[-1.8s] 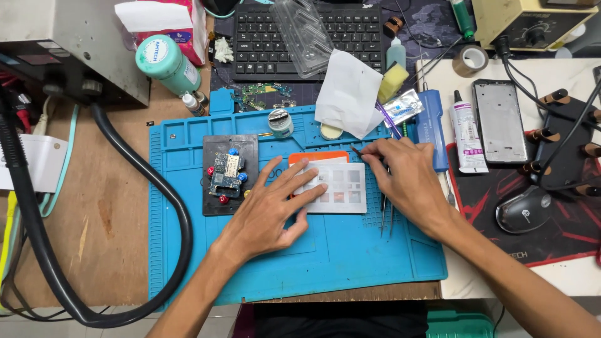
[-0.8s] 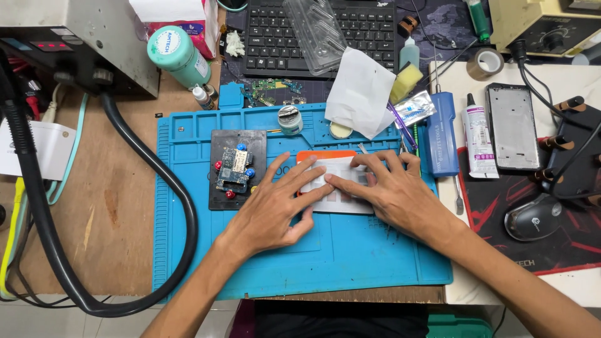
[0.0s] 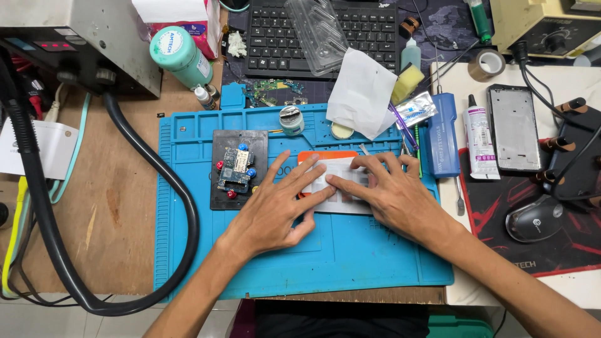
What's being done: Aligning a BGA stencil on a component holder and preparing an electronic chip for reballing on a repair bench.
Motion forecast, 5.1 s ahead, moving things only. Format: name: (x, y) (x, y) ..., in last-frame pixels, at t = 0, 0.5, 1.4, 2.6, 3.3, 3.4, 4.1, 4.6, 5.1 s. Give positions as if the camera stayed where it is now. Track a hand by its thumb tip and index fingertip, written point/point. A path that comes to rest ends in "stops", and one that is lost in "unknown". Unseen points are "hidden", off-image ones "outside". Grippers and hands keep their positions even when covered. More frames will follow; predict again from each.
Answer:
right hand: (358, 188)/(335, 183) (369, 185)/(336, 183) (363, 183)/(335, 182) (366, 181)/(340, 181) (377, 177)/(344, 182) (369, 179)/(338, 180) (353, 184)/(334, 182) (372, 179)/(342, 185) (353, 189)/(336, 184)

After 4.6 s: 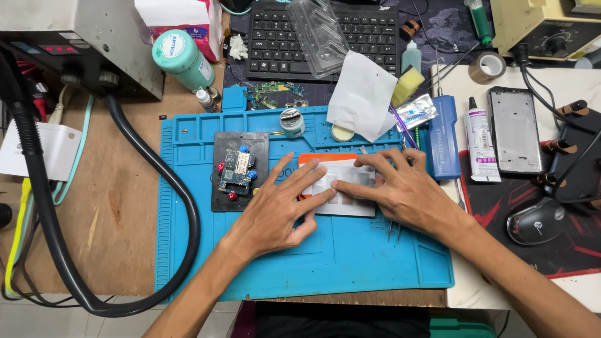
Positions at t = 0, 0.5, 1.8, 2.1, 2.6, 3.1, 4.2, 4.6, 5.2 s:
small metal scalpel blade: (363, 150) (363, 150) (366, 154) (357, 163) (339, 179) (336, 181) (353, 185) (351, 176) (356, 174)
right hand: (372, 181)/(342, 187) (353, 191)/(336, 186) (375, 163)/(378, 161) (373, 160)/(376, 157) (349, 181)/(344, 177) (354, 182)/(346, 186) (357, 196)/(337, 186) (358, 196)/(335, 186) (361, 196)/(340, 181)

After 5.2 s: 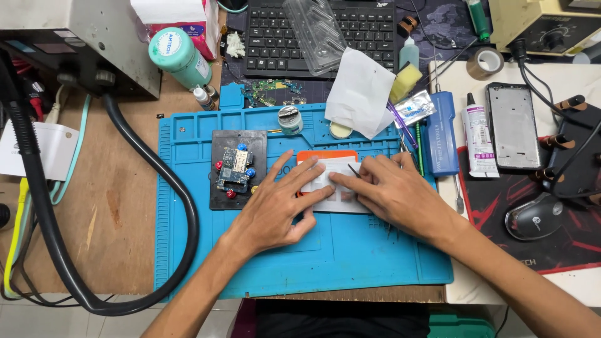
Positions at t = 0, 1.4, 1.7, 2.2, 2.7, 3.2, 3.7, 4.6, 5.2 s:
right hand: (360, 193)/(338, 178) (345, 227)/(336, 182) (340, 229)/(329, 182) (347, 219)/(335, 180) (345, 219)/(331, 182) (344, 213)/(330, 178) (351, 210)/(336, 176) (354, 219)/(338, 183) (358, 217)/(342, 183)

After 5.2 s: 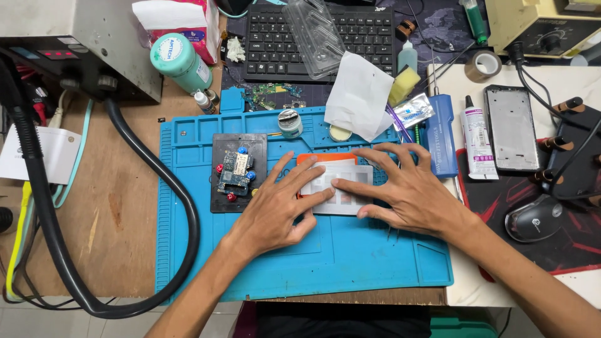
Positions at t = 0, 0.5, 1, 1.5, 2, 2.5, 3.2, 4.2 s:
right hand: (357, 220)/(341, 186) (355, 214)/(340, 181) (357, 203)/(353, 181) (347, 223)/(334, 188) (345, 215)/(332, 182) (348, 214)/(337, 181) (347, 227)/(335, 189) (353, 216)/(339, 179)

